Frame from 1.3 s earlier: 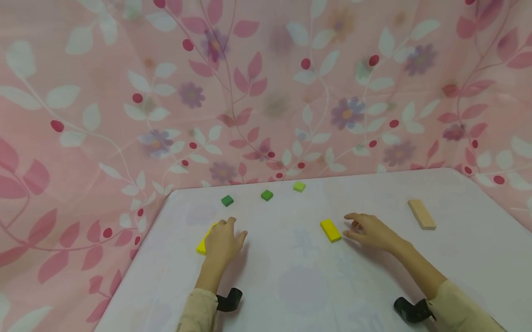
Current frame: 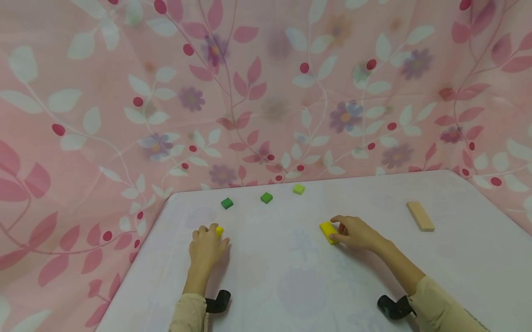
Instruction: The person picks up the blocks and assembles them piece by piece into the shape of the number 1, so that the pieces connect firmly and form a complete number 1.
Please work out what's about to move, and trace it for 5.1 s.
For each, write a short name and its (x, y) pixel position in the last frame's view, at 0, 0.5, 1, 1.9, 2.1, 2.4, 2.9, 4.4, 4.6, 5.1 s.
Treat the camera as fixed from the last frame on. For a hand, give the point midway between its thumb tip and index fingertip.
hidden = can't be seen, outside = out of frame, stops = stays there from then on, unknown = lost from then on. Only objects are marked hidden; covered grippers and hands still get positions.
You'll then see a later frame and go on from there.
long yellow block: (215, 234) (214, 236) (214, 238) (213, 239) (213, 240) (213, 240) (213, 241) (223, 243) (229, 243) (241, 240)
left hand: (220, 234) (214, 235) (210, 242) (209, 247) (209, 246) (208, 248) (208, 252) (211, 252) (217, 251) (229, 248)

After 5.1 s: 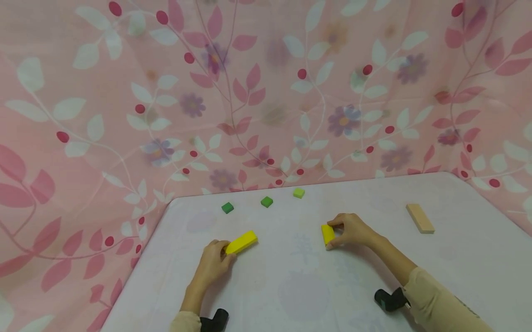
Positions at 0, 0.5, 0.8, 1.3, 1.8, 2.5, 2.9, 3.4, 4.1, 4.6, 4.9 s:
long yellow block: (241, 243) (252, 242) (259, 243) (271, 244) (282, 248) (294, 257) (300, 263) (304, 267) (310, 273) (311, 276) (311, 278)
left hand: (230, 252) (241, 250) (247, 249) (259, 250) (270, 254) (283, 263) (289, 268) (293, 272) (298, 278) (299, 281) (300, 282)

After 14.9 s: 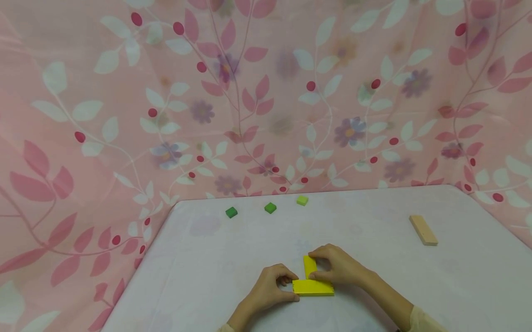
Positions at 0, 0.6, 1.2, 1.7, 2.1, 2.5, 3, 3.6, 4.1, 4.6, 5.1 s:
right hand: (307, 267) (313, 265) (314, 267) (319, 263) (328, 262) (335, 261) (349, 259) (362, 257) (371, 253) (385, 247) (399, 243)

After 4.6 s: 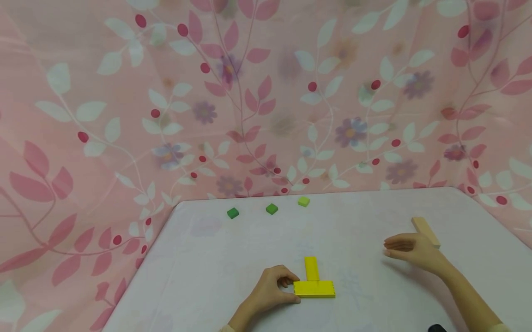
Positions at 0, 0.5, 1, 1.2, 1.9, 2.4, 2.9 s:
right hand: (387, 248) (401, 245) (411, 244) (413, 242) (427, 236) (431, 234) (434, 234)

